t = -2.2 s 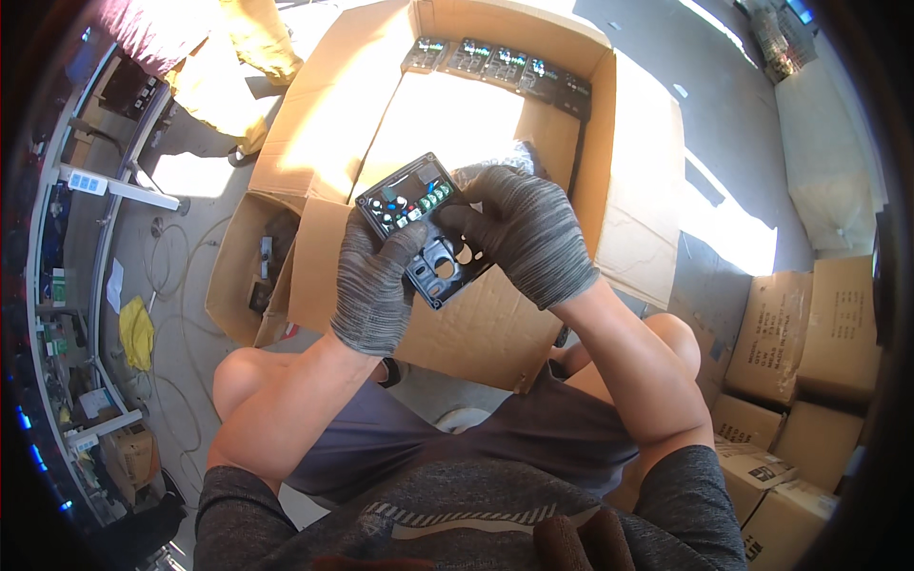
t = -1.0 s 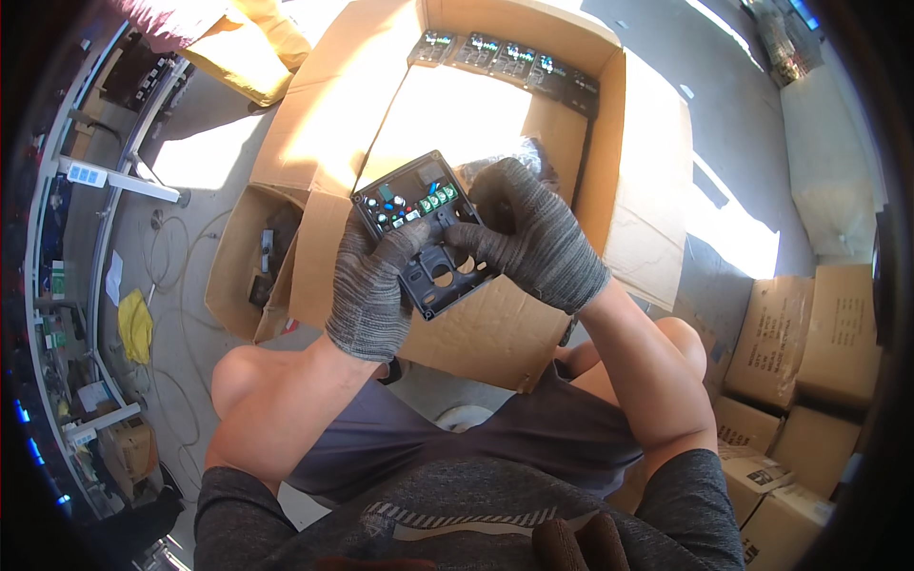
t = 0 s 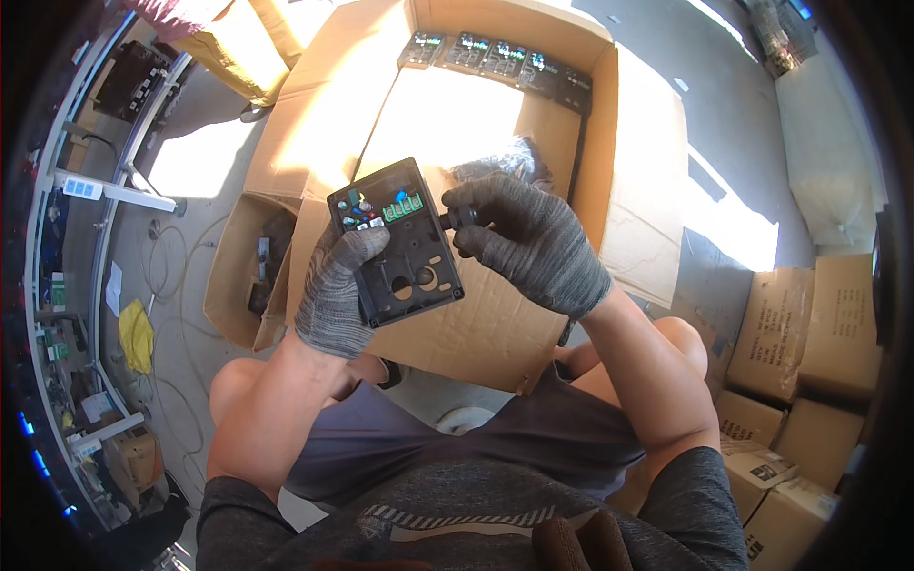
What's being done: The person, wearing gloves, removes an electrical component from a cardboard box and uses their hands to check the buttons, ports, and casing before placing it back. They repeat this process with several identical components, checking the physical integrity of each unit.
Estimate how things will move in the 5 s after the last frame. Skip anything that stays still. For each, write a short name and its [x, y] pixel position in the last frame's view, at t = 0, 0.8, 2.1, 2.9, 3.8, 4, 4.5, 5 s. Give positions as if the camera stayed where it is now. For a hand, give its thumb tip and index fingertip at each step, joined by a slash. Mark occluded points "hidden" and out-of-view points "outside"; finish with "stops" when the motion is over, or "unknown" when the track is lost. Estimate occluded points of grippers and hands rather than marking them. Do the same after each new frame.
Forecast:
black plastic housing with circuit board: [397, 243] [391, 255] [430, 244] [419, 242] [421, 252] [424, 251] [419, 256] [433, 264]
black cable gland: [458, 218] [448, 245] [476, 245] [481, 245] [475, 257] [479, 255] [476, 259] [479, 267]
left hand: [386, 227]/[411, 189] [411, 245]/[396, 198] [452, 243]/[408, 165] [447, 241]/[394, 164] [444, 252]/[397, 174] [451, 252]/[404, 171] [449, 254]/[413, 174] [449, 262]/[412, 181]
right hand: [463, 233]/[452, 198] [447, 261]/[441, 238] [475, 209]/[474, 268] [471, 260]/[472, 218] [481, 241]/[471, 266] [476, 268]/[475, 241] [476, 271]/[482, 242] [471, 277]/[475, 271]

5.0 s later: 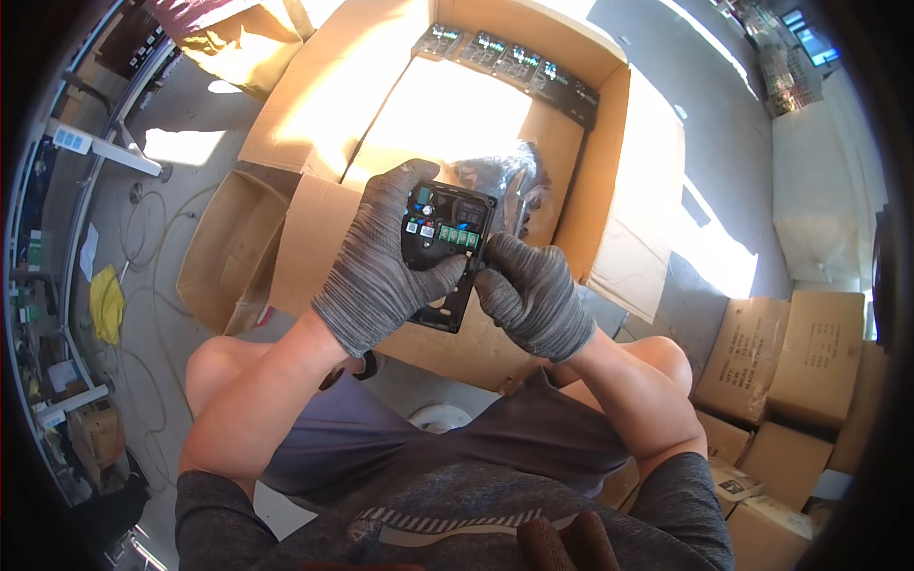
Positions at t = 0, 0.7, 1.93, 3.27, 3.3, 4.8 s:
black plastic housing with circuit board: [444, 254] [442, 258] [373, 240] [242, 259] stops
black plastic housing with circuit board: [553, 83] [553, 83] [553, 83] [557, 85] [562, 87] [368, 162]
black cable gland: [486, 263] [481, 271] [424, 243] hidden hidden hidden
left hand: [455, 255]/[429, 167] [449, 265]/[427, 169] [395, 237]/[351, 164] [348, 167]/[355, 149] [356, 170]/[362, 150] [355, 155]/[360, 124]
right hand: [478, 272]/[479, 266] [477, 272]/[478, 287] [433, 261]/[428, 221] [549, 110]/[550, 98] [552, 112]/[552, 100] [516, 217]/[519, 207]

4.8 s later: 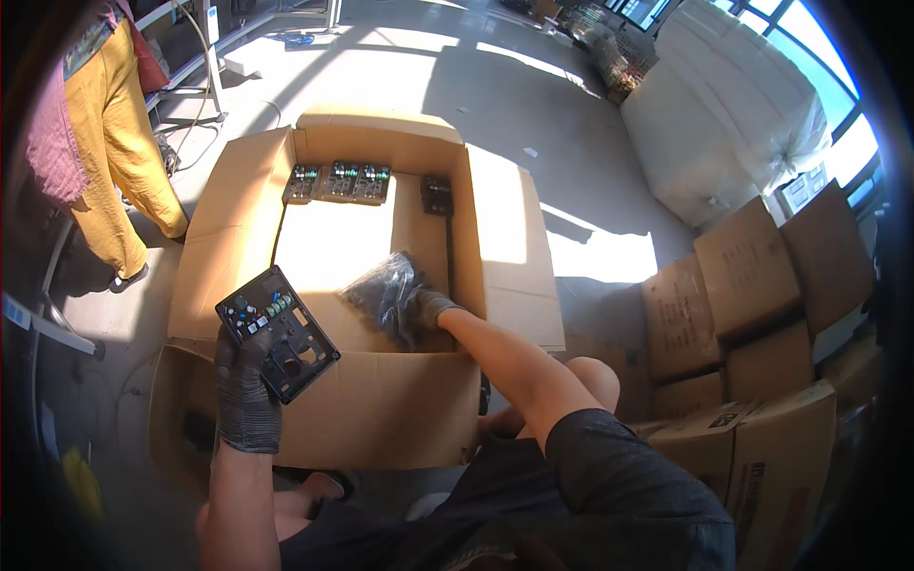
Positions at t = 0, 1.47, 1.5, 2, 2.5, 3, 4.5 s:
black plastic housing with circuit board: [278, 333] [343, 356] [343, 355] [335, 338] [328, 344] [327, 342] [323, 352]
left hand: [267, 327]/[261, 299] [359, 368]/[350, 342] [360, 367]/[351, 340] [362, 360]/[348, 328] [354, 366]/[339, 338] [350, 364]/[338, 337] [337, 353]/[319, 333]
right hand: [415, 316]/[414, 307] [353, 340]/[354, 341] [354, 337]/[357, 340] [365, 363]/[344, 318] [363, 358]/[333, 323] [363, 357]/[334, 328] [368, 337]/[369, 336]

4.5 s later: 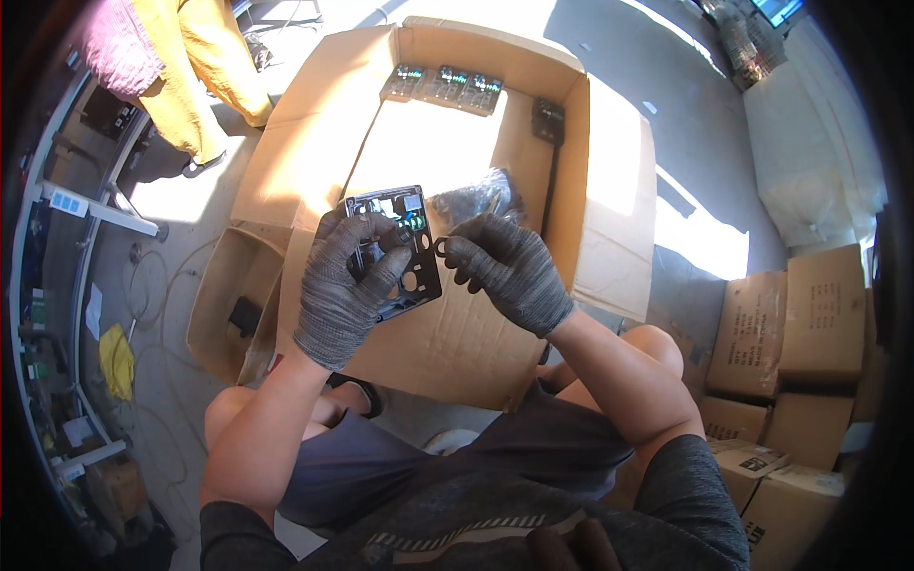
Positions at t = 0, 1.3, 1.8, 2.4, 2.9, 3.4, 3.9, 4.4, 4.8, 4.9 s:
black plastic housing with circuit board: [393, 251] [408, 261] [400, 255] [390, 268] [392, 269] [397, 278] stops
black cable gland: [444, 248] [477, 218] [445, 256] [441, 262] [440, 266] [450, 277] [459, 278] [458, 281] stops
left hand: [409, 255]/[394, 230] [408, 260]/[389, 198] [408, 255]/[362, 186] [406, 258]/[364, 208] [413, 264]/[365, 205] [431, 282]/[374, 208] stops
right hand: [449, 245]/[449, 245] [494, 206]/[483, 193] [445, 246]/[438, 238] [439, 276]/[436, 247] [450, 276]/[441, 247] [451, 274]/[448, 268] [456, 295]/[447, 255] [453, 295]/[446, 264] [456, 301]/[452, 252] [458, 301]/[453, 257]

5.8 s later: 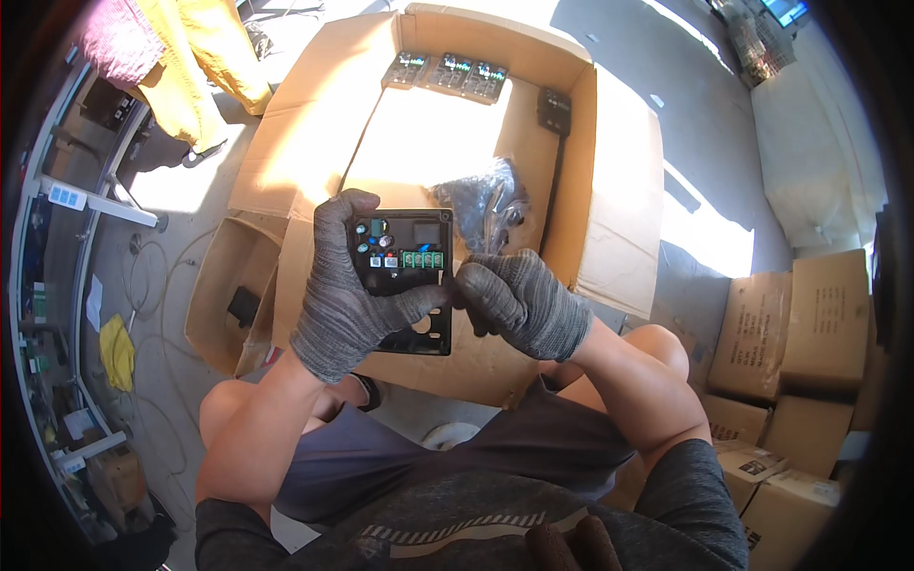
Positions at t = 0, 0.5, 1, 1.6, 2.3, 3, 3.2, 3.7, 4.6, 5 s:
black plastic housing with circuit board: [403, 278] [404, 281] [414, 296] [217, 255] [239, 262] [267, 270] stops
black plastic housing with circuit board: [554, 110] [554, 110] [554, 110] [554, 110] [554, 110] [514, 111] [414, 119] [297, 184] [383, 258] [414, 297]
left hand: [445, 293]/[378, 201] [443, 296]/[379, 204] [439, 317]/[379, 228] [208, 241]/[203, 243] [301, 193]/[298, 168] [373, 227]/[371, 198] [375, 187]/[375, 175] [322, 179]/[324, 157] [412, 226]/[425, 218] [437, 249]/[444, 232]
right hand: [462, 287]/[460, 294] [459, 305]/[451, 275] [461, 297]/[462, 308] [490, 243]/[472, 237] [510, 181]/[519, 178] [519, 141]/[525, 136] [452, 173]/[447, 160] [528, 230]/[527, 230] [464, 240]/[458, 204] [439, 266]/[430, 223]

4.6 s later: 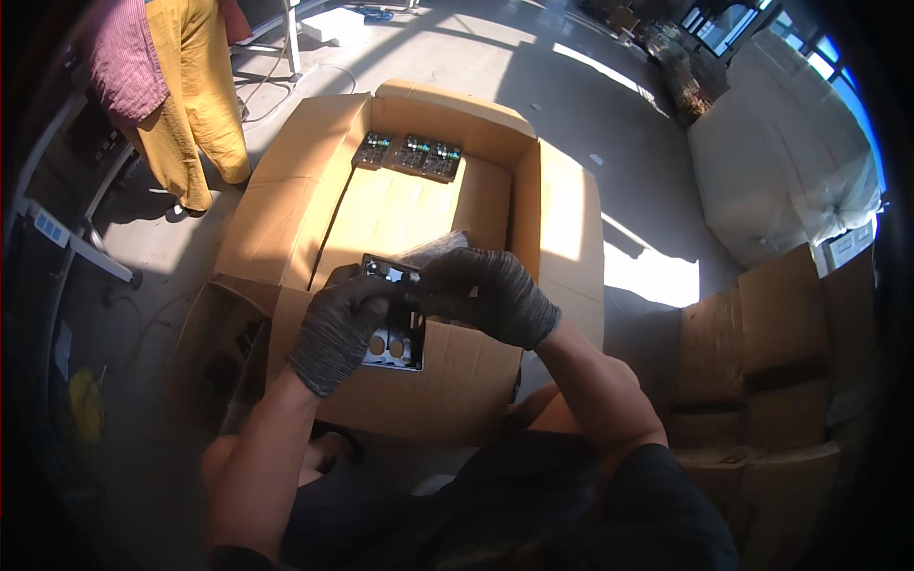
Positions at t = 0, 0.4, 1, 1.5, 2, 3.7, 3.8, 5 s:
black plastic housing with circuit board: [391, 313] [411, 339] [421, 290] [420, 285] [425, 288] [405, 289] [408, 288] [418, 304]
black cable gland: [406, 293] [408, 295] [413, 298] [410, 305] [414, 307] [420, 302] [420, 298] [434, 282]
left hand: [388, 296]/[398, 289] [411, 313]/[413, 300] [401, 313]/[400, 286] [407, 313]/[398, 286] [409, 317]/[403, 287] [381, 289]/[370, 271] [384, 290]/[373, 272] [386, 294]/[381, 281]
right hand: [432, 304]/[425, 275] [415, 326]/[405, 292] [427, 285]/[412, 314] [438, 283]/[410, 317] [439, 307]/[404, 318] [428, 294]/[420, 282] [430, 293]/[423, 281] [432, 281]/[437, 287]

